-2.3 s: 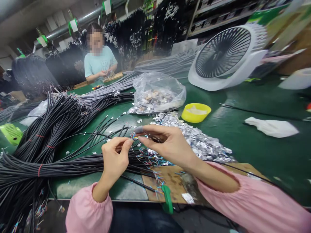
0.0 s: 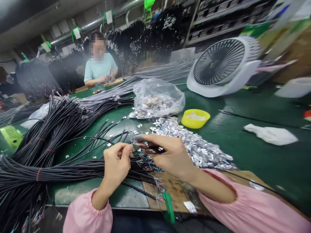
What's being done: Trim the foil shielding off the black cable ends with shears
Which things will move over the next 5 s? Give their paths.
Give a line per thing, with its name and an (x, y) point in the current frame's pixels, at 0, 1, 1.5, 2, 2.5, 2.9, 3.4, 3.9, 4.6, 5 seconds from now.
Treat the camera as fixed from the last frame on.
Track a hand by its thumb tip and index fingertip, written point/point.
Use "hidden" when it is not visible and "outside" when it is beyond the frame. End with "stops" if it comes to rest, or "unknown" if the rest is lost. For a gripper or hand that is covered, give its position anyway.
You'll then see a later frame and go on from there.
small dark shears: (155, 147) (154, 143) (155, 142) (155, 144) (150, 145) (149, 141) (149, 144) (152, 141) (154, 149) (155, 150)
black cable with foil-shielded end: (121, 153) (121, 153) (123, 154) (125, 152) (125, 150) (125, 150) (124, 151) (120, 146) (119, 151) (119, 154)
left hand: (130, 145)/(134, 152) (132, 146)/(132, 150) (134, 147)/(133, 149) (132, 147)/(135, 138) (130, 147)/(133, 141) (129, 147)/(133, 138) (129, 147)/(133, 141) (123, 145)/(126, 136) (127, 148)/(129, 145) (128, 148)/(130, 145)
right hand: (144, 144)/(134, 141) (138, 142)/(133, 133) (139, 142)/(133, 136) (140, 143)/(133, 137) (136, 146)/(129, 137) (135, 142)/(132, 146) (136, 143)/(131, 148) (140, 137)/(131, 136) (138, 143)/(131, 146) (138, 144)/(130, 149)

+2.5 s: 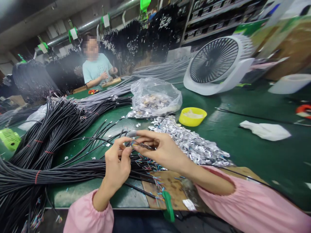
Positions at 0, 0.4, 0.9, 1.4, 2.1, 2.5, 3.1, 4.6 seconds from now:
small dark shears: (148, 145) (147, 141) (147, 144) (150, 141) (152, 148) (153, 150) (154, 148) (145, 137)
black cable with foil-shielded end: (123, 150) (124, 150) (123, 151) (118, 146) (118, 151) (118, 154) (117, 153) (122, 153)
left hand: (129, 147)/(132, 141) (128, 147)/(132, 138) (128, 147)/(132, 141) (122, 145)/(124, 136) (126, 148)/(128, 145) (126, 148)/(128, 145) (124, 147)/(125, 149) (132, 147)/(134, 150)
right hand: (134, 146)/(128, 137) (133, 142)/(131, 146) (134, 143)/(130, 148) (138, 137)/(129, 136) (137, 143)/(129, 146) (136, 144)/(129, 149) (137, 142)/(130, 145) (132, 147)/(138, 146)

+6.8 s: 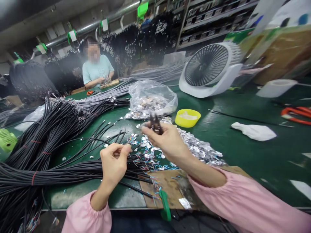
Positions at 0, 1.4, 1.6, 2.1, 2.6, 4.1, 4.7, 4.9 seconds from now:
small dark shears: (156, 126) (153, 138) (157, 134) (158, 146) (156, 135) (155, 128) (145, 135) (150, 135)
black cable with foil-shielded end: hidden hidden hidden hidden hidden (107, 142) (97, 141) (109, 127)
left hand: (129, 145)/(132, 154) (133, 147)/(131, 152) (133, 147)/(130, 153) (131, 146)/(130, 151) (131, 147)/(129, 153) (115, 135)/(118, 143) (95, 142)/(96, 144) (108, 130)/(109, 129)
right hand: (139, 126)/(143, 128) (136, 142)/(133, 138) (137, 138)/(134, 134) (140, 143)/(134, 140) (135, 142)/(132, 137) (141, 131)/(135, 127) (135, 134)/(139, 146) (137, 132)/(139, 139)

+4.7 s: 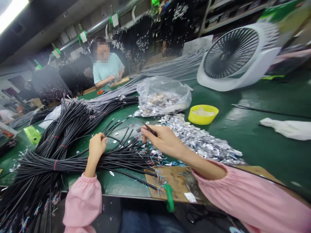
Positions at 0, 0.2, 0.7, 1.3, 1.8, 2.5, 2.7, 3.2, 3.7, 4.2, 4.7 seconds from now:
small dark shears: (151, 131) (156, 130) (168, 129) (158, 131) (161, 134) (163, 132) (162, 135) (162, 135) (164, 128) (162, 128) (158, 131)
black cable with foil-shielded end: (107, 137) (117, 124) (133, 136) (126, 135) (129, 136) (129, 137) (132, 138) (134, 138) (152, 169) (134, 140) (134, 145)
left hand: (106, 138)/(106, 139) (116, 126)/(117, 125) (139, 133)/(142, 132) (132, 131)/(135, 134) (135, 134)/(137, 133) (137, 134)/(137, 136) (141, 136)/(142, 139) (138, 135)/(145, 130) (154, 151)/(149, 167) (143, 139)/(145, 140) (143, 138)/(137, 155)
right hand: (142, 129)/(145, 141) (143, 127)/(145, 134) (151, 126)/(149, 133) (144, 129)/(141, 125) (145, 129)/(139, 132) (145, 128)/(144, 131) (149, 132)/(148, 137) (153, 135)/(155, 142) (149, 131)/(149, 136) (140, 132)/(152, 137) (142, 141)/(145, 144)

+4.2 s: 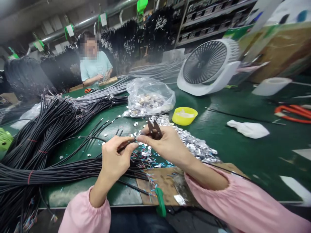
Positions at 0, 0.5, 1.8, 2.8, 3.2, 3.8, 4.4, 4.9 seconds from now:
small dark shears: (155, 131) (153, 135) (141, 130) (141, 128) (141, 132) (143, 132) (144, 133) (143, 120)
black cable with foil-shielded end: (124, 144) (125, 151) (114, 141) (111, 136) (115, 138) (115, 137) (114, 138) (117, 138)
left hand: (134, 142)/(135, 143) (136, 144)/(128, 161) (127, 137)/(126, 143) (117, 131)/(120, 128) (121, 134)/(126, 136) (121, 133)/(124, 130) (118, 133)/(124, 143) (126, 136)/(128, 137)
right hand: (132, 136)/(144, 140) (137, 147)/(137, 149) (129, 134)/(132, 137) (129, 124)/(125, 124) (129, 127)/(123, 132) (129, 127)/(124, 133) (131, 129)/(127, 133) (128, 124)/(133, 133)

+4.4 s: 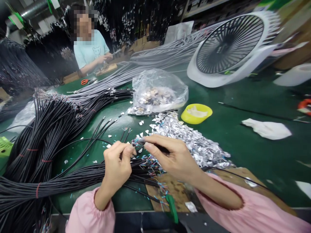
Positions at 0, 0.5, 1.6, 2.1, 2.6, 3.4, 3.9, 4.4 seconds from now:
small dark shears: (160, 148) (160, 135) (161, 138) (158, 137) (160, 145) (160, 145) (160, 145) (163, 143)
left hand: (129, 145)/(135, 155) (137, 148)/(140, 149) (131, 145)/(136, 155) (129, 144)/(130, 145) (127, 145)/(129, 146) (129, 145)/(130, 149) (129, 144)/(128, 146) (131, 144)/(134, 154)
right hand: (144, 143)/(138, 145) (144, 143)/(146, 146) (143, 138)/(145, 144) (143, 134)/(134, 132) (142, 140)/(131, 142) (142, 140)/(131, 143) (142, 139)/(133, 142) (142, 138)/(138, 141)

